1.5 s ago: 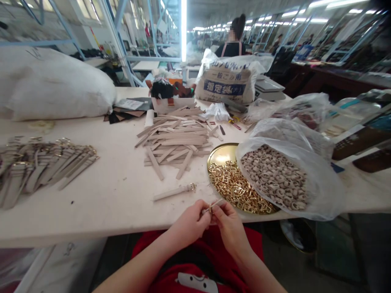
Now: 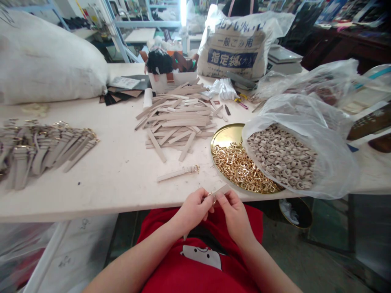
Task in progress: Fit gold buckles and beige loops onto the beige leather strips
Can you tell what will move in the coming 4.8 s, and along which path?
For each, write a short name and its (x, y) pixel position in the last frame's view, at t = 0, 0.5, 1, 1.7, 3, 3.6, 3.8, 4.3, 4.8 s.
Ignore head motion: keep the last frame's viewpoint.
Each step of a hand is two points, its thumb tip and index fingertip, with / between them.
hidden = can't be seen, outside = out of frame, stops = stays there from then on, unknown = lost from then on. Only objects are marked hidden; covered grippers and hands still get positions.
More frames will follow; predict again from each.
beige leather strip: (215, 195) (219, 203) (215, 194) (219, 186) (209, 198) (208, 211) (209, 215) stops
gold buckle: (212, 195) (210, 202) hidden hidden (223, 191) (227, 208) (227, 215) (227, 216) (225, 219)
small beige loop: hidden hidden (268, 161) (229, 181) (220, 196) (213, 211) (213, 217) stops
left hand: (215, 195)/(211, 203) (221, 208)/(210, 210) (220, 193)/(215, 201) (224, 185)/(221, 195) (214, 200)/(210, 200) (218, 218)/(214, 218) (219, 220)/(217, 222) (217, 215)/(214, 226) (220, 220)/(216, 230)
right hand: (219, 194)/(216, 195) (218, 208)/(218, 210) (265, 164)/(264, 166) (233, 177)/(231, 180) (221, 192)/(221, 196) (219, 207)/(217, 210) (217, 215)/(216, 217) (218, 215)/(212, 210) (216, 217)/(210, 211)

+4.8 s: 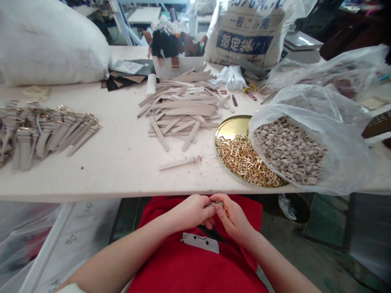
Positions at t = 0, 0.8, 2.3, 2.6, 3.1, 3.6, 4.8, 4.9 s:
beige leather strip: (211, 205) (182, 172) stops
beige leather strip: (160, 135) (155, 130) (218, 195) (217, 194) (213, 194) (213, 195) (217, 183) (218, 185)
gold buckle: (225, 209) (205, 164) stops
small beige loop: (215, 205) (196, 167) stops
small beige loop: hidden hidden hidden hidden (239, 174) (231, 187) hidden hidden
left hand: (220, 209)/(216, 219) (161, 141)/(165, 141) (232, 182)/(238, 183) (228, 183)/(234, 180) (222, 185)/(228, 189) (214, 198)/(213, 206) (223, 184)/(220, 192) (223, 185)/(223, 192)
right hand: (216, 207)/(211, 201) (204, 165)/(205, 160) (274, 148)/(274, 145) (277, 148)/(279, 149) (242, 174)/(238, 170) (232, 187)/(229, 184) (245, 164)/(246, 168) (245, 164)/(245, 168)

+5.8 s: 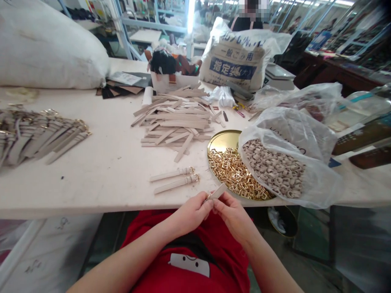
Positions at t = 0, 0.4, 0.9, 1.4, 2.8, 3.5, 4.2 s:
beige leather strip: (211, 198) (212, 195) (215, 204) (221, 213) (224, 193) (226, 201) (225, 191)
gold buckle: (210, 196) (209, 195) (210, 201) (212, 210) hidden hidden hidden
left hand: (214, 201)/(211, 210) (212, 196)/(209, 206) (212, 205)/(207, 215) (220, 216)/(215, 211) (227, 193)/(224, 201) (229, 202)/(225, 209) (229, 191)/(225, 198)
right hand: (213, 201)/(210, 195) (215, 196)/(214, 197) (216, 207)/(217, 209) (224, 218)/(221, 218) (260, 170)/(263, 170) (266, 171)/(262, 167) (257, 162)/(255, 161)

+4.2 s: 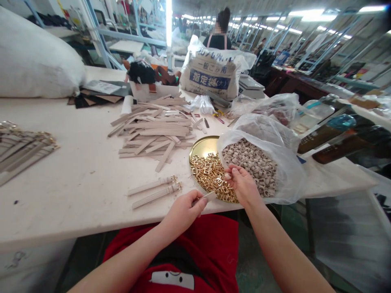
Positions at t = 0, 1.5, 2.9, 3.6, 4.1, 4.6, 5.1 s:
beige leather strip: (203, 199) (192, 213) (190, 223) (180, 227) (182, 227) (182, 235) (154, 191)
gold buckle: hidden (200, 202) (188, 218) (201, 216) (202, 223) (185, 202) (170, 183)
small beige loop: hidden hidden hidden (184, 225) (187, 228) (189, 234) (164, 186)
small beige loop: (227, 175) (198, 209) (194, 222) (188, 222) (189, 228) (192, 232) (161, 188)
left hand: (207, 199)/(205, 207) (193, 212)/(191, 221) (189, 223)/(186, 217) (187, 233)/(185, 229) (191, 228)/(188, 230) (189, 239)/(187, 235) (158, 188)/(158, 187)
right hand: (233, 167)/(232, 167) (203, 201)/(197, 201) (196, 219)/(192, 218) (193, 216)/(197, 216) (192, 222)/(192, 225) (196, 225)/(189, 222) (178, 196)/(176, 189)

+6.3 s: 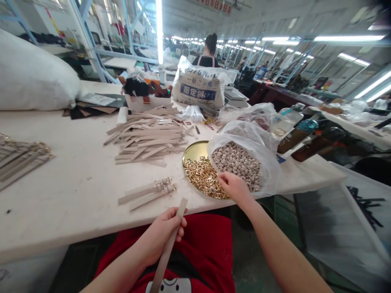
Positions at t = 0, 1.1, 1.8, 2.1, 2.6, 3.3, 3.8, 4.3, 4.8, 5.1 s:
beige leather strip: (169, 245) (176, 223) (171, 239) (177, 229) (183, 203) (179, 211) (175, 222) (178, 221) (182, 220) (182, 215)
gold buckle: hidden hidden hidden hidden hidden (198, 193) (189, 207) (192, 206) (187, 219) (179, 214)
small beige loop: hidden (194, 189) (191, 205) (189, 209) hidden hidden hidden hidden hidden hidden
left hand: (186, 215)/(186, 216) (190, 201)/(191, 208) (185, 216)/(187, 224) (188, 215)/(191, 216) (185, 202)/(188, 209) (184, 206)/(187, 211) (179, 220)/(182, 229) (180, 219)/(183, 230) (185, 218)/(187, 229) (184, 216)/(181, 226)
right hand: (221, 178)/(221, 180) (199, 185)/(197, 189) (193, 205)/(191, 201) (193, 207)/(194, 202) (199, 192)/(199, 189) (199, 189)/(196, 188) (192, 205)/(186, 198) (192, 200)/(190, 200) (186, 211)/(186, 200) (182, 217)/(181, 213)

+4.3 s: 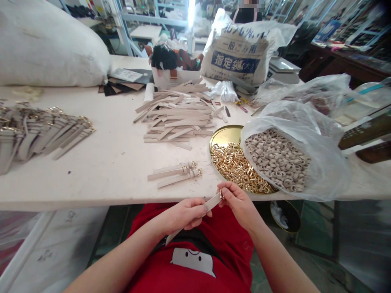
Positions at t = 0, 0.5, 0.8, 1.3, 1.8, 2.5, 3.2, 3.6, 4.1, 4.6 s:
beige leather strip: (206, 208) (211, 207) (210, 202) (211, 200) (209, 204) (209, 207) (216, 207) (219, 213) (213, 195) (220, 191)
gold buckle: (221, 195) (216, 207) (206, 200) (206, 199) (204, 202) (203, 208) (208, 208) (211, 215) hidden hidden
small beige loop: hidden hidden hidden hidden hidden hidden hidden hidden (269, 175) (267, 167)
left hand: (210, 207)/(211, 217) (216, 207)/(215, 217) (212, 204)/(208, 212) (215, 203)/(210, 210) (212, 209)/(204, 213) (208, 214)/(202, 217) (217, 215)/(205, 219) (219, 222)/(206, 228) (218, 198)/(214, 206) (225, 191)/(221, 201)
right hand: (223, 189)/(219, 188) (216, 199)/(215, 188) (210, 203)/(207, 199) (213, 202)/(210, 203) (210, 210)/(209, 202) (208, 207)/(210, 210) (213, 210)/(216, 212) (215, 217)/(219, 220) (266, 179)/(263, 180) (267, 172)/(267, 175)

